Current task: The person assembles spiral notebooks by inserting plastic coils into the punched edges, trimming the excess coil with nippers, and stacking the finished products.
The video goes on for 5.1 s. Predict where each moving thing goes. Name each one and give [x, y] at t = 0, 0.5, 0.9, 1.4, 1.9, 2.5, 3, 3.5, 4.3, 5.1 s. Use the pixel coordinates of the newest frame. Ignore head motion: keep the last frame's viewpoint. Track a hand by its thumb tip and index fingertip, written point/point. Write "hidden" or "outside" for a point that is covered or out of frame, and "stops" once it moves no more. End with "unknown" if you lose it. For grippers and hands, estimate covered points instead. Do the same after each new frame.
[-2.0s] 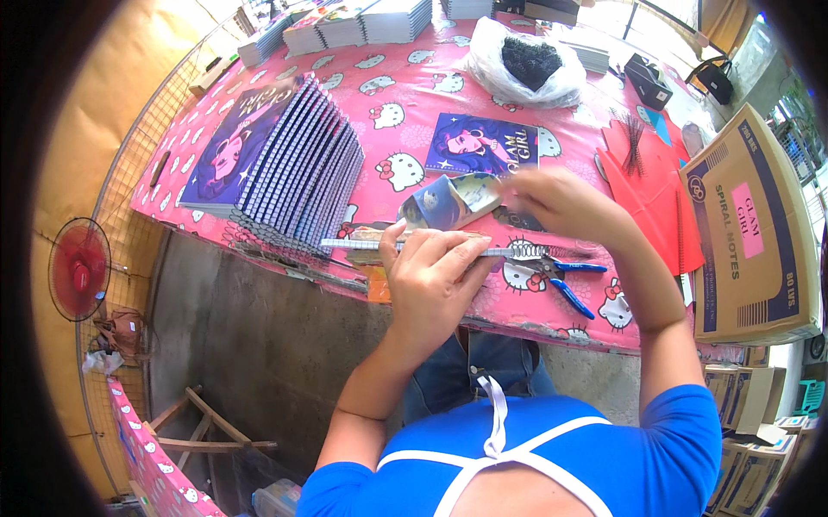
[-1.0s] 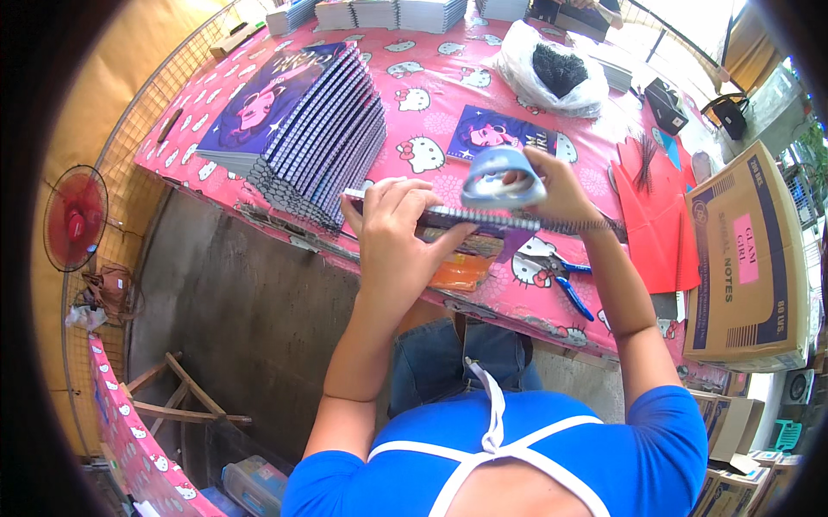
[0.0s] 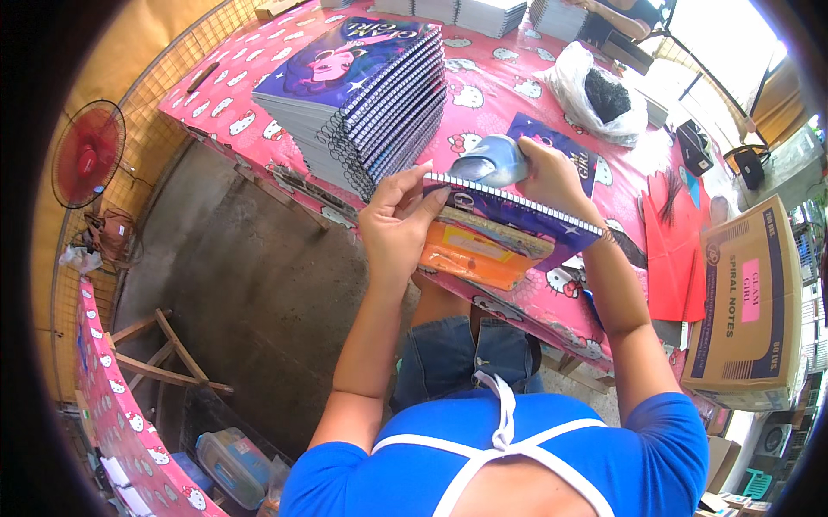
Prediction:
blue slide sandal: [492, 163] [515, 193] stops
blue-handled nippers: [585, 290] [595, 300] [557, 310] [585, 280] stops
purple Glam Girl notebook: [507, 217] [474, 182] [467, 210] [453, 124] [340, 63] [346, 56] stops
purple Glam Girl notebook: [556, 149] [556, 149] [556, 149] [556, 149] [554, 158] [548, 153] [595, 165] [503, 222] [537, 223] [541, 219]
black spiral coil: [517, 202] [519, 176] [531, 233] [448, 79] [369, 78] [389, 65] stops
left hand: [445, 196]/[426, 165] [484, 261]/[476, 255] [511, 280]/[516, 272] [386, 105]/[353, 134] [256, 70]/[249, 79] [355, 144]/[312, 79] [505, 155]/[490, 130] [434, 202]/[388, 157] [551, 245]/[557, 206] [552, 247]/[555, 231]
right hand: [521, 182]/[516, 158] [581, 310]/[604, 282] [545, 324]/[563, 289] [575, 291]/[578, 273] [569, 152]/[576, 138] [569, 143]/[577, 128] [612, 215]/[632, 180] [522, 275]/[558, 233] [631, 242]/[629, 221] [585, 255]/[594, 241]

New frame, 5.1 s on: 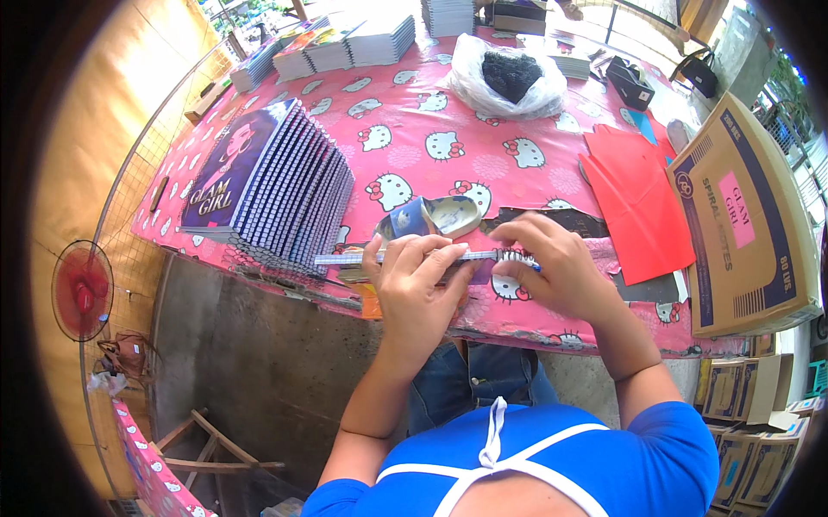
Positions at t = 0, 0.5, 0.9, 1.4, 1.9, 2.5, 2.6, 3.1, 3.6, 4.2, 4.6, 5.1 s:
blue slide sandal: [430, 217] [421, 215] [559, 188] [507, 179] [436, 188] [476, 143] stops
blue-handled nippers: [533, 266] [533, 266] [533, 266] [533, 266] [533, 266] [533, 266] [530, 272] [494, 328] [521, 288] [522, 279] stops
purple Glam Girl notebook: [408, 261] [401, 267] [402, 265] [416, 262] [417, 260] [401, 251] [299, 284] [400, 254] [404, 249] [228, 90] [246, 161] [230, 167]
orange and cardboard notebook stand: [371, 292] [371, 292] [371, 292] [371, 292] [371, 292] [371, 292] [371, 292] [371, 292] [371, 292] [371, 292] [371, 292] [421, 200]
black spiral coil: [507, 256] [511, 262] [493, 259] [480, 246] [441, 250] [408, 235] [307, 275] [460, 255] [464, 255] [299, 102] [278, 164] [264, 166]
left hand: [467, 266]/[460, 251] [472, 269]/[450, 254] [473, 270]/[446, 253] [416, 264]/[386, 243] [362, 257]/[334, 242] [329, 254]/[307, 249] [277, 308]/[254, 320] [445, 315]/[439, 310] [445, 316]/[440, 311] [135, 246]/[155, 228] [160, 205]/[181, 205] [188, 252]/[204, 245]
right hand: [503, 261]/[507, 243] [465, 230]/[455, 205] [519, 230]/[510, 203] [478, 230]/[461, 203] [439, 219]/[419, 192] [518, 235]/[521, 196] [539, 280]/[548, 236] [502, 337]/[501, 301] [523, 310]/[522, 288] [319, 39]/[346, 14] [284, 113]/[309, 78] [445, 200]/[431, 164]

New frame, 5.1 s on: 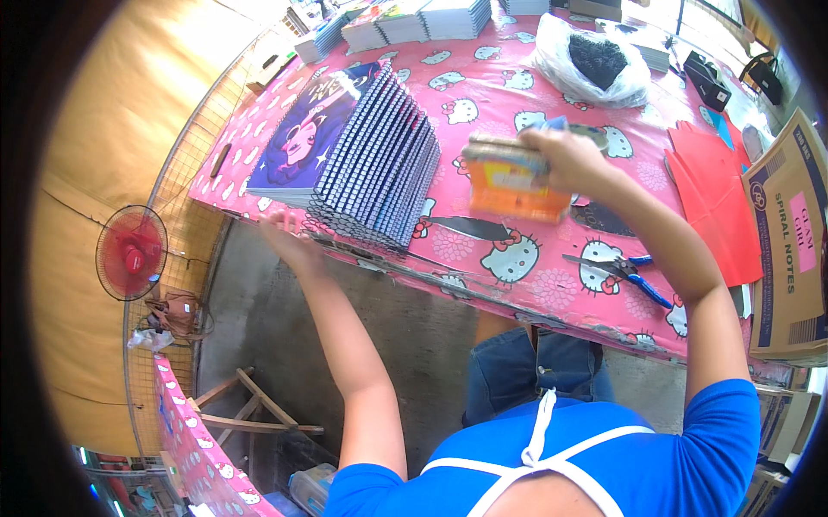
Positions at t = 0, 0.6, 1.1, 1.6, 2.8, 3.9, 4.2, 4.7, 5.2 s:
blue-handled nippers: [629, 271] [635, 272] [462, 74] [433, 154] [384, 179] [403, 185] [397, 194] [393, 185] [407, 189]
orange and cardboard notebook stand: [517, 180] [529, 127] stops
black spiral coil: [347, 132] [347, 132] [341, 148] [338, 145] [358, 137] stops
left hand: [257, 215]/[275, 209] [261, 213]/[266, 197] [262, 170]/[279, 158] [283, 189]/[300, 176] [348, 199]/[332, 195] [349, 202]/[324, 208] [354, 204]/[328, 209] stops
right hand: [539, 182]/[526, 144] [648, 290]/[661, 259] [446, 76]/[454, 76] [421, 160]/[438, 159] [384, 203]/[388, 159] [402, 207]/[446, 169] [395, 216]/[444, 184] [391, 207]/[429, 158] [400, 209]/[442, 166]

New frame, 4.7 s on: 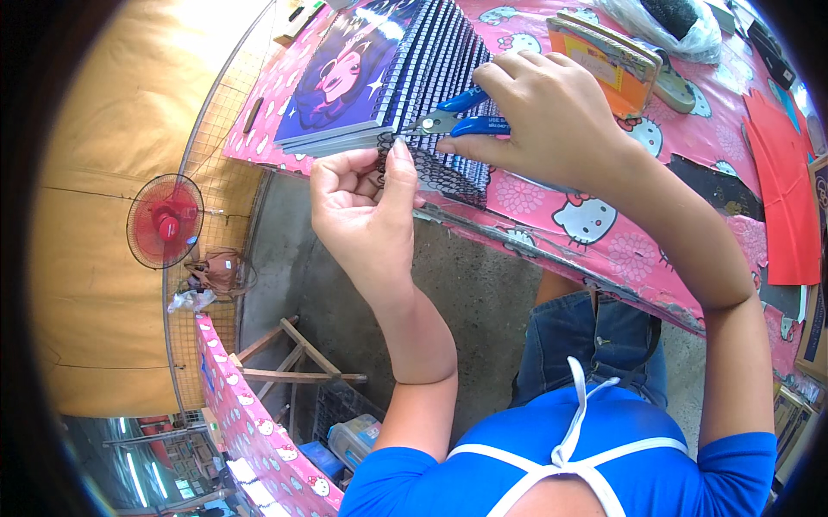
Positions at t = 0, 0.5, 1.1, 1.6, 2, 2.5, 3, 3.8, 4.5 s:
blue-handled nippers: [459, 119] [477, 123] [462, 137] [482, 144] [489, 148] [496, 150] [485, 158] [492, 167] [495, 163]
bunch of black coil offcuts: [382, 165] [381, 167] [387, 172] [389, 175] [394, 185] [412, 185] [419, 187] [429, 186] [438, 192]
left hand: [402, 145]/[370, 154] [404, 148]/[366, 154] [411, 152]/[377, 154] [416, 162]/[377, 158] [427, 165]/[386, 158] [435, 168]/[399, 164] [445, 171]/[404, 165] [448, 178]/[412, 170] [464, 181]/[423, 170]
right hand: [450, 149]/[495, 90] [461, 152]/[512, 101] [455, 163]/[509, 128] [474, 170]/[525, 136] [481, 173]/[526, 138] [485, 169]/[525, 135] [477, 176]/[518, 142] [490, 189]/[530, 162] [493, 182]/[525, 146]

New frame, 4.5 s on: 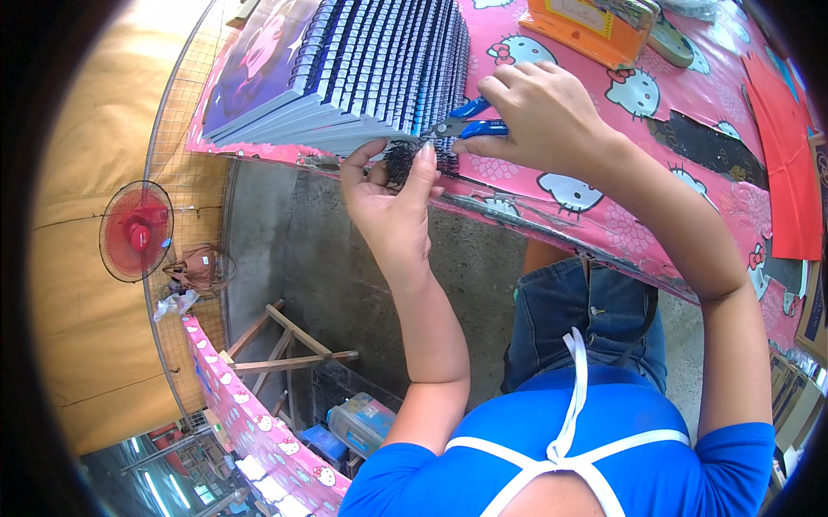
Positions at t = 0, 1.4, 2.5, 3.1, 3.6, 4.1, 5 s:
blue-handled nippers: [466, 123] [473, 128] [484, 132] [492, 142] [502, 136] [493, 137] [610, 97]
bunch of black coil offcuts: [400, 163] [397, 167] [415, 168] [417, 174] [423, 176] [433, 173] [519, 165]
left hand: [429, 147]/[381, 139] [420, 148]/[382, 145] [436, 154]/[399, 149] [445, 159]/[404, 154] [449, 162]/[407, 158] [459, 166]/[420, 159] [549, 162]/[513, 133]
right hand: [465, 145]/[500, 100] [473, 152]/[518, 120] [477, 148]/[509, 112] [494, 160]/[525, 130] [503, 150]/[528, 120] [497, 151]/[515, 111] [602, 59]/[582, 124]

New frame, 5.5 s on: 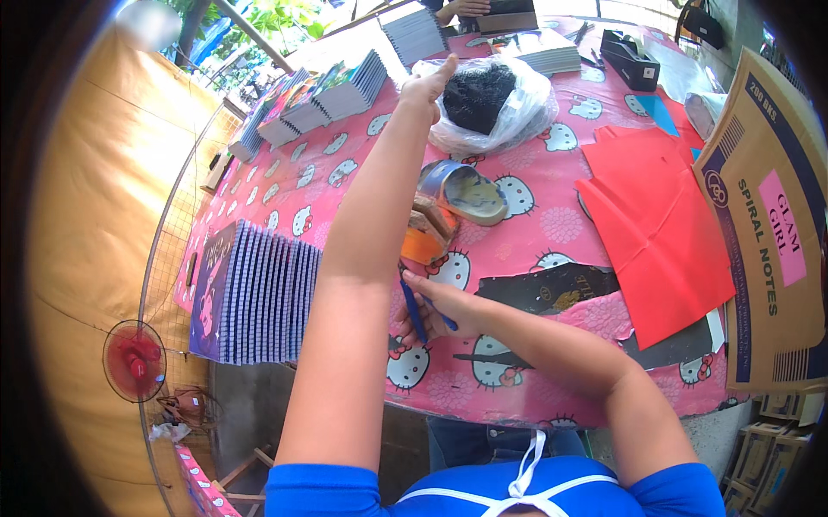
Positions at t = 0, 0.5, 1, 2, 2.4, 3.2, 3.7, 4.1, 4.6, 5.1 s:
blue-handled nippers: [419, 302] [426, 295] [299, 345] [273, 343] [273, 347] [281, 344] [286, 348] [293, 355] [299, 352] [310, 352]
left hand: [447, 68]/[423, 83] [413, 84]/[394, 78] [242, 277]/[238, 238] [242, 303]/[242, 266] [248, 302]/[249, 286] [245, 302]/[251, 287] [248, 306]/[247, 298] [250, 304]/[247, 297] [250, 305]/[247, 296] [251, 304]/[249, 304]
right hand: [406, 271]/[401, 320] [421, 256]/[405, 307] [306, 364]/[303, 333] [277, 356]/[275, 331] [281, 360]/[273, 329] [285, 359]/[279, 328] [290, 359]/[290, 336] [286, 356]/[302, 347] [285, 347]/[313, 350] [299, 352]/[320, 344]

